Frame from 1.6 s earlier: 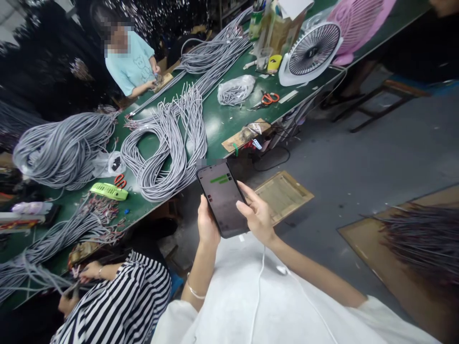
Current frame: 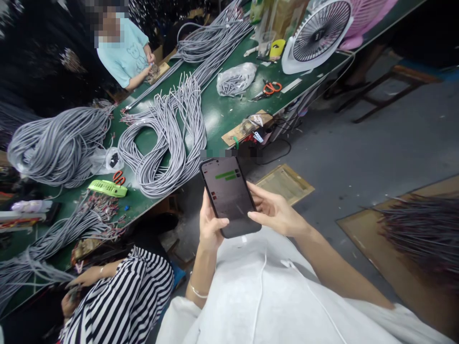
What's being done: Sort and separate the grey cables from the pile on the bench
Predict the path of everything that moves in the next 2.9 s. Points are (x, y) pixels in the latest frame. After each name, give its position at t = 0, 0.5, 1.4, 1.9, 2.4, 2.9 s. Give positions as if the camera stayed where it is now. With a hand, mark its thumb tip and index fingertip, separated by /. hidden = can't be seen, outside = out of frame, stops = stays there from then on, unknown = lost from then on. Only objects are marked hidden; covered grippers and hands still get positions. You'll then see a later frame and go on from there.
black smartphone: (230, 197) (229, 197) (224, 199) (221, 200) (218, 199) (216, 200)
left hand: (227, 217)/(212, 181) (228, 220)/(210, 180) (226, 218)/(211, 186) (218, 219)/(206, 184) (214, 217)/(202, 184) (213, 218)/(200, 185)
right hand: (247, 212)/(237, 178) (246, 213)/(236, 179) (238, 214)/(232, 181) (236, 214)/(230, 181) (233, 214)/(227, 182) (226, 202)/(221, 185)

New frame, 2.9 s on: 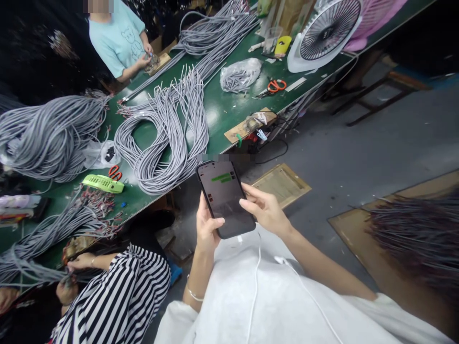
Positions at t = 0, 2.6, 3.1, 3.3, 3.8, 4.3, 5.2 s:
black smartphone: (226, 198) hidden hidden hidden outside (160, 338) (184, 229)

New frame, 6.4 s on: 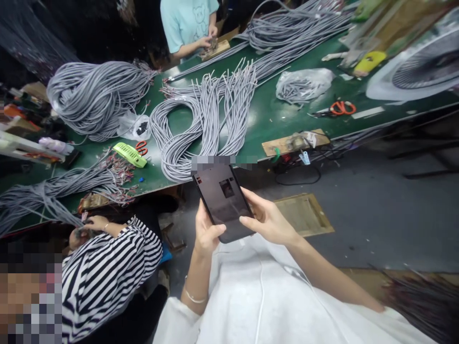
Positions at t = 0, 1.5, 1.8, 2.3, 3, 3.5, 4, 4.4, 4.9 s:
black smartphone: (223, 201) (259, 193) (267, 196) stops
left hand: (228, 224)/(216, 193) (259, 211)/(251, 182) (272, 220)/(258, 182) (276, 226)/(263, 190) (268, 208)/(263, 192) (273, 213)/(262, 191) (268, 207)/(262, 188) (272, 214)/(262, 187) (277, 223)/(263, 191)
right hand: (237, 216)/(230, 186) (270, 206)/(260, 183) (281, 207)/(267, 185) (281, 222)/(271, 188) (286, 221)/(270, 188) (285, 218)/(271, 186) (282, 216)/(272, 185) (272, 214)/(272, 184) (281, 218)/(271, 186)

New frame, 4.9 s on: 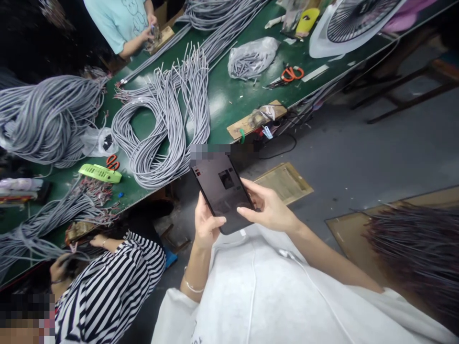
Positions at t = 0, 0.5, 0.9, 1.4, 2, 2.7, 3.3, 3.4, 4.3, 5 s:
black smartphone: (223, 191) (223, 190) (225, 191) (232, 188) (238, 181) (250, 179) (252, 179) (248, 176) (212, 166) (218, 145)
left hand: (227, 216)/(216, 186) (223, 208)/(215, 184) (227, 213)/(215, 183) (233, 205)/(226, 179) (239, 197)/(231, 174) (252, 199)/(239, 171) (248, 202)/(241, 167) (240, 198)/(238, 164) (200, 185)/(208, 155) (206, 161)/(211, 140)
right hand: (236, 208)/(228, 176) (228, 218)/(229, 173) (238, 208)/(229, 176) (243, 196)/(232, 176) (249, 176)/(238, 174) (269, 166)/(255, 156) (265, 159)/(242, 150) (268, 156)/(244, 150) (218, 147)/(202, 140) (239, 143)/(221, 149)

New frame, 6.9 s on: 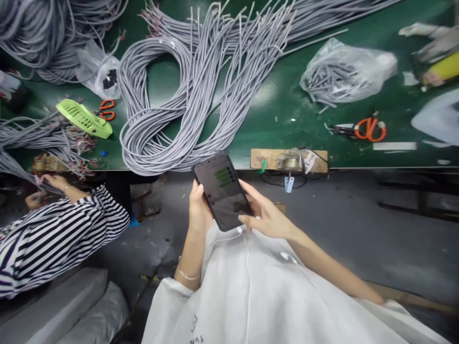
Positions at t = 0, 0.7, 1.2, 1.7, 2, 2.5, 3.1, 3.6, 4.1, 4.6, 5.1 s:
black smartphone: (224, 191) (220, 192) (217, 195) (219, 199) (218, 198) (218, 199) (220, 202) (217, 204) (217, 202) stops
left hand: (204, 185)/(209, 176) (190, 170)/(209, 167) (183, 173)/(203, 165) (185, 174)/(202, 165) (184, 174)/(202, 164) (185, 176)/(203, 164) (193, 184)/(202, 170) (191, 182)/(216, 169) (185, 177)/(219, 168) (186, 176)/(222, 169) (187, 175)/(219, 165)
right hand: (235, 215)/(232, 175) (236, 219)/(227, 179) (229, 217)/(225, 180) (227, 209)/(223, 184) (229, 220)/(226, 183) (222, 217)/(228, 185) (246, 206)/(235, 180) (238, 205)/(231, 178) (224, 228)/(233, 178) (225, 229)/(233, 179) (235, 227)/(235, 182)

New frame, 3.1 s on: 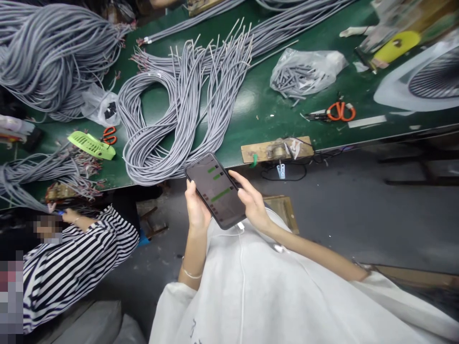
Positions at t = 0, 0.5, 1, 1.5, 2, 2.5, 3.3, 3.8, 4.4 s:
black smartphone: (217, 191) (214, 195) (214, 192) (216, 191) (216, 191) (226, 184) (234, 196) (251, 217) (267, 213)
left hand: (190, 179)/(197, 168) (188, 178)/(208, 164) (183, 174)/(211, 163) (183, 174)/(214, 163) (184, 173)/(211, 161) (194, 169)/(220, 158) (211, 192)/(222, 178) (234, 215)/(245, 201) (251, 210)/(253, 194)
right hand: (237, 187)/(227, 172) (232, 190)/(224, 172) (224, 213)/(225, 171) (224, 214)/(226, 171) (232, 209)/(228, 174) (239, 205)/(232, 170) (249, 207)/(233, 191) (259, 228)/(250, 215) (274, 220)/(267, 210)

